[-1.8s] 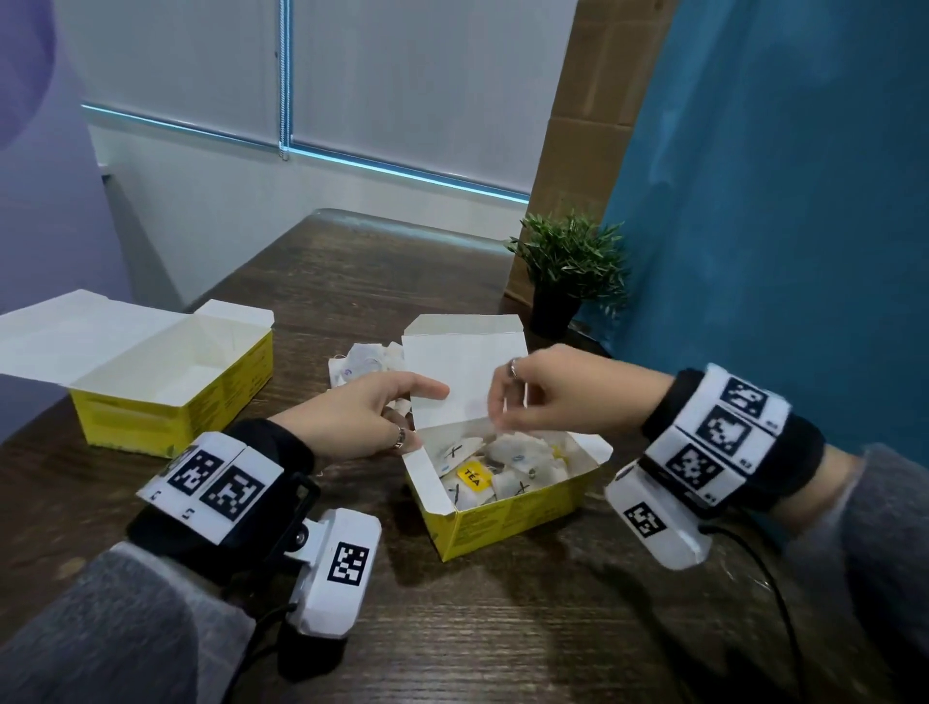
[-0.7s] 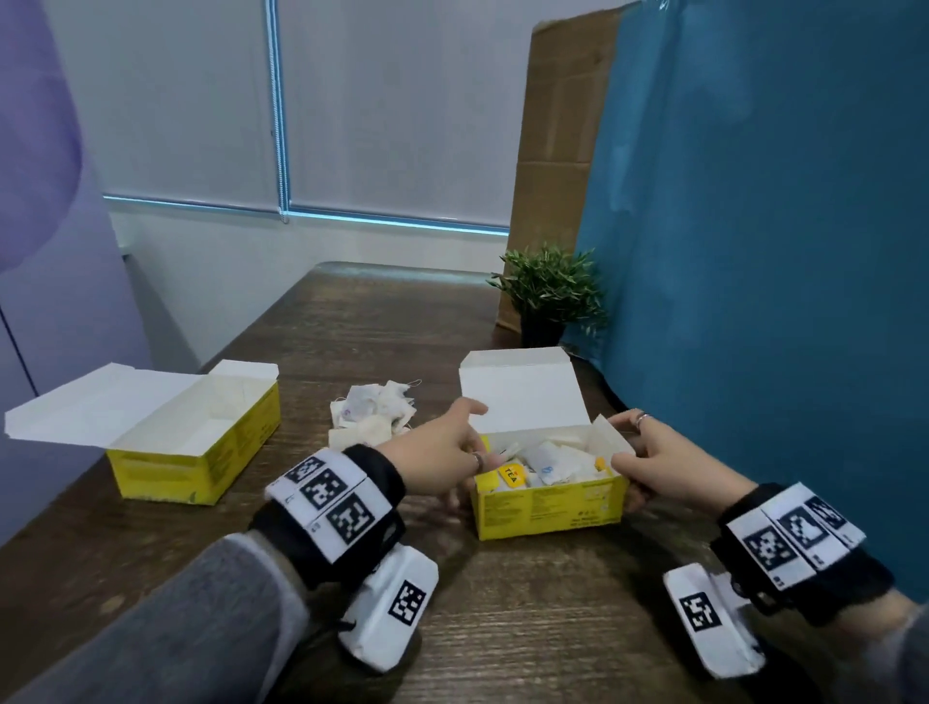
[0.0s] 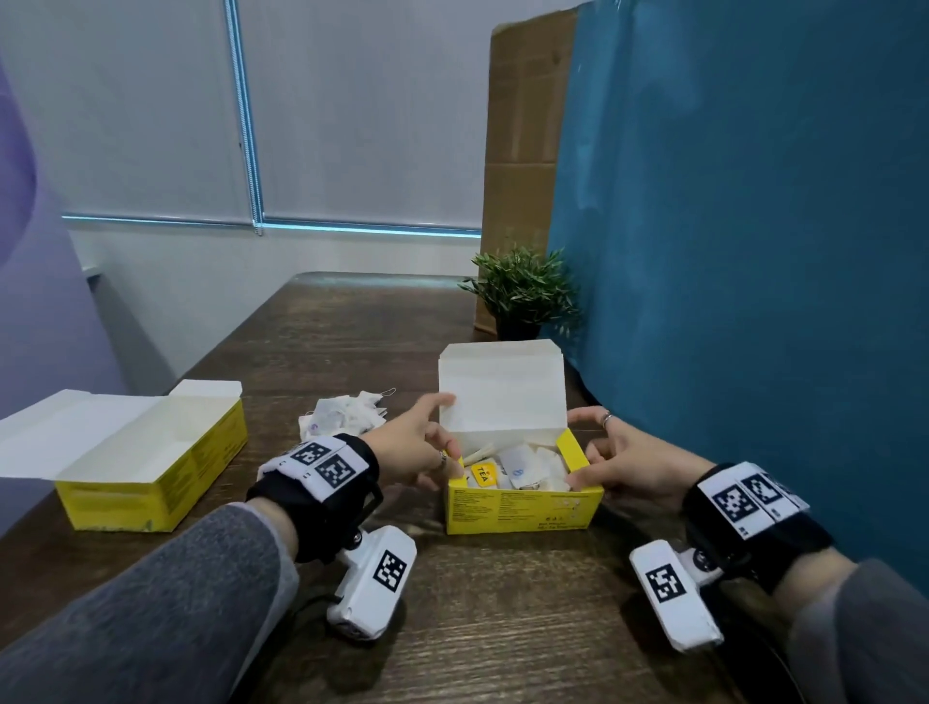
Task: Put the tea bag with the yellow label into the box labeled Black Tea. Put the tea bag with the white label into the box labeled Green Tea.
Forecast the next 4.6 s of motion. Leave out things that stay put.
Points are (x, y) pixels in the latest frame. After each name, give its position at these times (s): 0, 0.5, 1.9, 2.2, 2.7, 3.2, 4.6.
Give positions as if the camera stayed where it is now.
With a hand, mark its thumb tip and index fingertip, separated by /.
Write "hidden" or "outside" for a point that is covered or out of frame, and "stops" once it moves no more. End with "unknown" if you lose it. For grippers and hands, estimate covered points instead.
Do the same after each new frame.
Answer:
yellow box labeled Black Tea: (521, 486) (519, 490) (521, 429) (517, 421) (567, 399) stops
second yellow tea box: (154, 463) (154, 463) (154, 463) (154, 463) (156, 459) (239, 411) (510, 536)
left hand: (456, 477)/(452, 399) (479, 488)/(489, 429) (479, 472)/(492, 403) (464, 461)/(473, 387) (178, 499)/(167, 438) (199, 464)/(198, 468) (333, 493)/(340, 434)
right hand: (571, 489)/(561, 429) (552, 489)/(532, 439) (560, 443)/(550, 424) (545, 464)/(538, 406) (469, 539)/(468, 485) (397, 382)/(396, 347) (528, 452)/(519, 430)

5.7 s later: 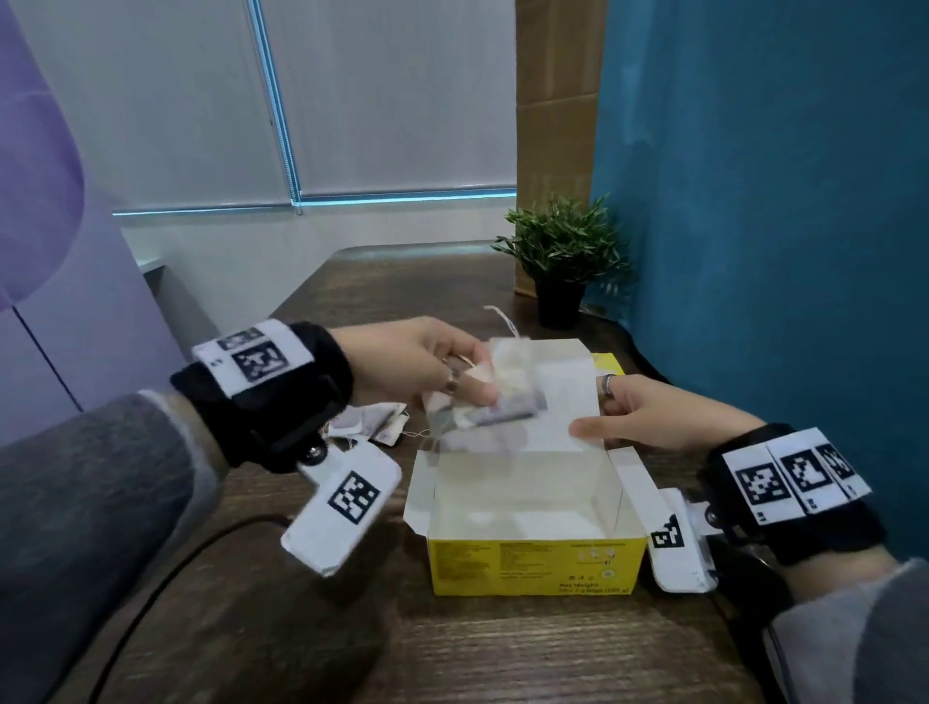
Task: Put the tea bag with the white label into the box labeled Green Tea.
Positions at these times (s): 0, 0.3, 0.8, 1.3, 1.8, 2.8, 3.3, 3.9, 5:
first bunch of tea bags: (493, 389) (560, 512) (546, 510) (546, 510) (546, 510) (546, 510) hidden hidden hidden
second bunch of tea bags: hidden hidden hidden (367, 405) (384, 407) (468, 360) (532, 476) (502, 474) (520, 489)
left hand: (499, 403)/(499, 393) (576, 492)/(584, 479) (497, 425)/(531, 413) (353, 429)/(367, 375) (378, 432)/(391, 386) (465, 376)/(475, 357) (537, 470)/(563, 445) (464, 450)/(520, 426) (559, 471)/(558, 485)

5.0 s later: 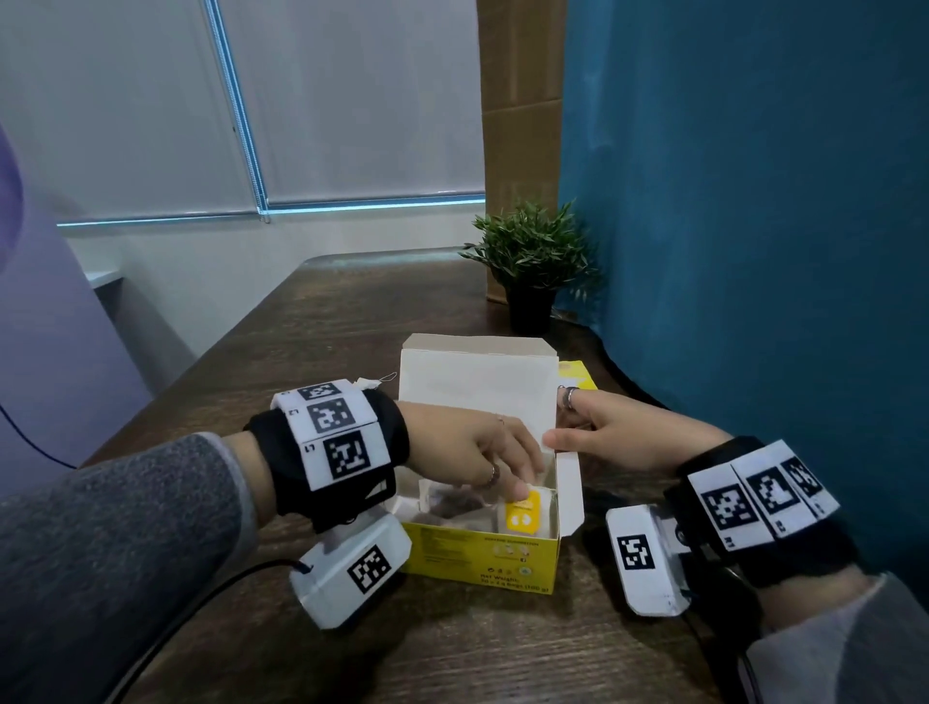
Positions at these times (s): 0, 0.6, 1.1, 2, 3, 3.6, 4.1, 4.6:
third bunch of tea bags: hidden hidden hidden (319, 429) (315, 428) (451, 303) (479, 470) (465, 480)
left hand: (524, 488)/(524, 504) (503, 456)/(527, 452) (417, 467)/(459, 486) (335, 354)/(352, 357) (337, 408)/(335, 389) (433, 315)/(421, 293) (466, 463)/(465, 448) (431, 452)/(456, 431)

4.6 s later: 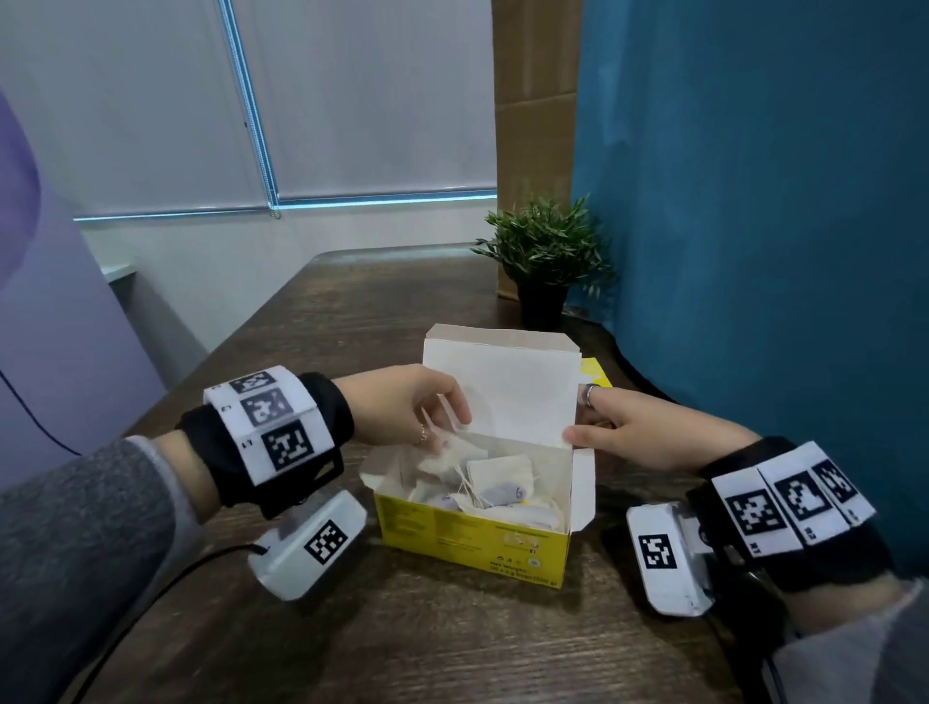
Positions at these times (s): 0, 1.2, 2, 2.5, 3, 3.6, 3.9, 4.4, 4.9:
third bunch of tea bags: (479, 476) (508, 496) (528, 515) (502, 504) (448, 470) stops
fourth bunch of tea bags: hidden hidden hidden hidden (329, 415) (339, 401) (334, 399) (400, 341) (530, 486)
left hand: (445, 448)/(471, 427) (522, 476)/(506, 467) (500, 516)/(538, 502) (503, 496)/(520, 452) (348, 409)/(343, 383) (338, 415)/(329, 383) (320, 415)/(324, 407) (389, 347)/(395, 339) (434, 458)/(486, 457)

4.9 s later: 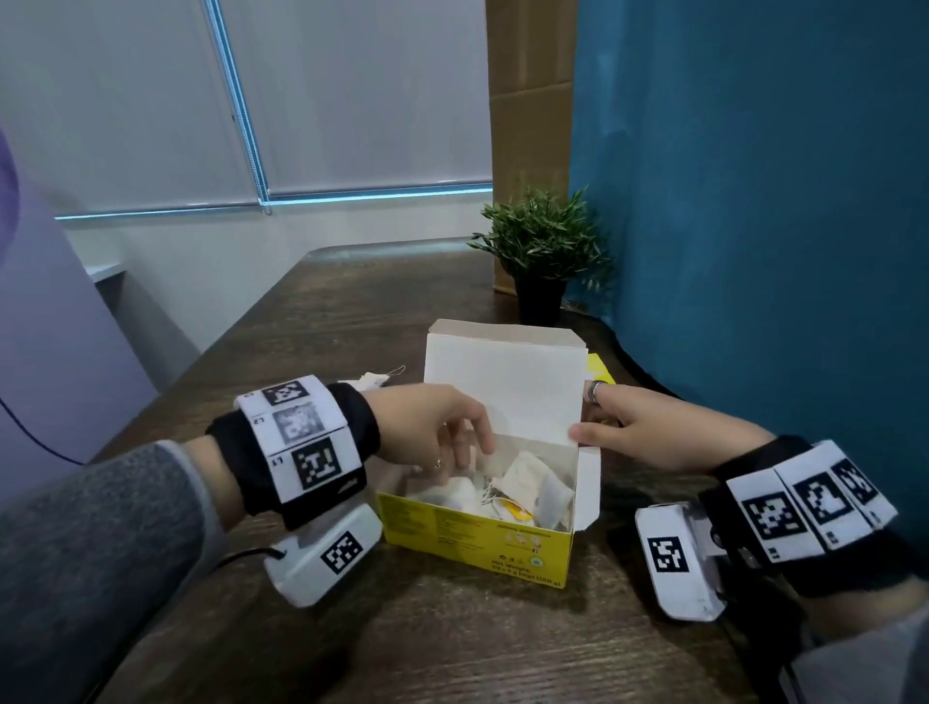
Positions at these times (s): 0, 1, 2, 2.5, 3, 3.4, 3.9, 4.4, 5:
fifth bunch of tea bags: (361, 412) (355, 413) (519, 451) (497, 491) (522, 499) (508, 498) stops
sixth bunch of tea bags: hidden (371, 387) (371, 387) (371, 387) (371, 387) (368, 394) (364, 400) (361, 409) (359, 413)
left hand: (434, 461)/(488, 458) (348, 422)/(334, 397) (517, 436)/(517, 412) (467, 467)/(479, 439) (526, 480)/(554, 464) (489, 458)/(524, 461) (370, 418)/(360, 387) (357, 448)/(357, 423) (343, 464)/(354, 434)

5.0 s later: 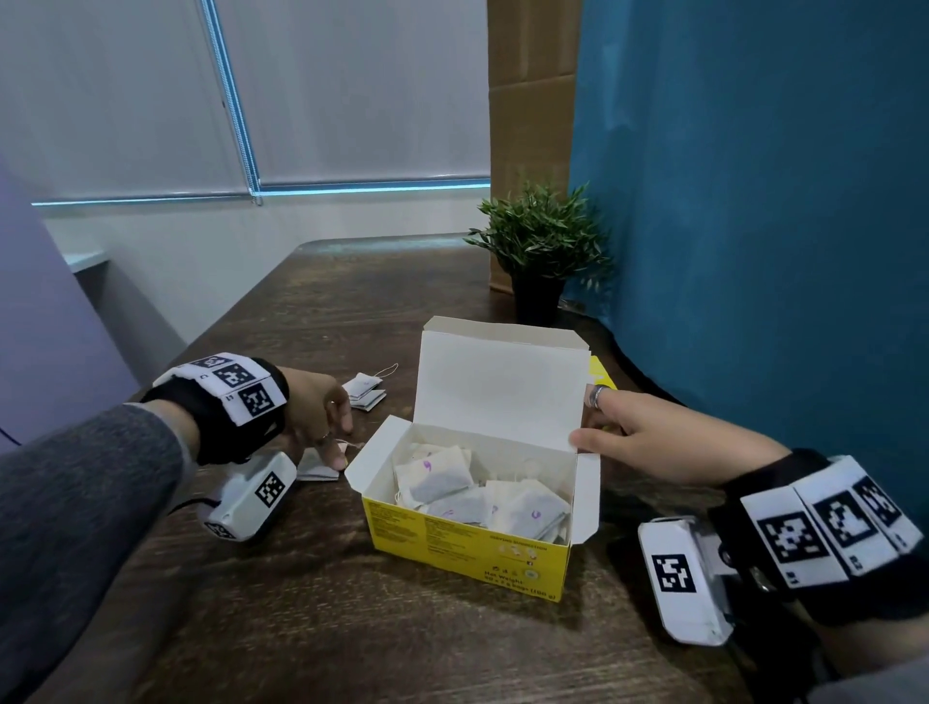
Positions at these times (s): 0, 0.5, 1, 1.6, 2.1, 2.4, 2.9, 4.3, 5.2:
second yellow tea box: (469, 515) (469, 515) (469, 515) (469, 515) (469, 515) (469, 515) (469, 515) (469, 515) (417, 523)
sixth bunch of tea bags: (348, 414) (359, 386) (371, 397) (363, 337) (496, 482) (493, 481) (486, 478) (473, 485) (412, 494)
left hand: (331, 468)/(342, 435) (368, 368)/(361, 377) (367, 409)/(338, 403) (326, 348)/(326, 335) (464, 463)/(479, 440) (491, 451)/(485, 445) (473, 396)/(463, 408) (419, 460)/(447, 435) (327, 460)/(348, 429)
right hand: (564, 433)/(555, 419) (563, 433)/(557, 420) (563, 432)/(565, 429) (564, 431)/(557, 420) (566, 432)/(557, 416) (562, 431)/(557, 418) (561, 430)/(559, 418) (561, 432)/(561, 420) (509, 488)/(486, 401)

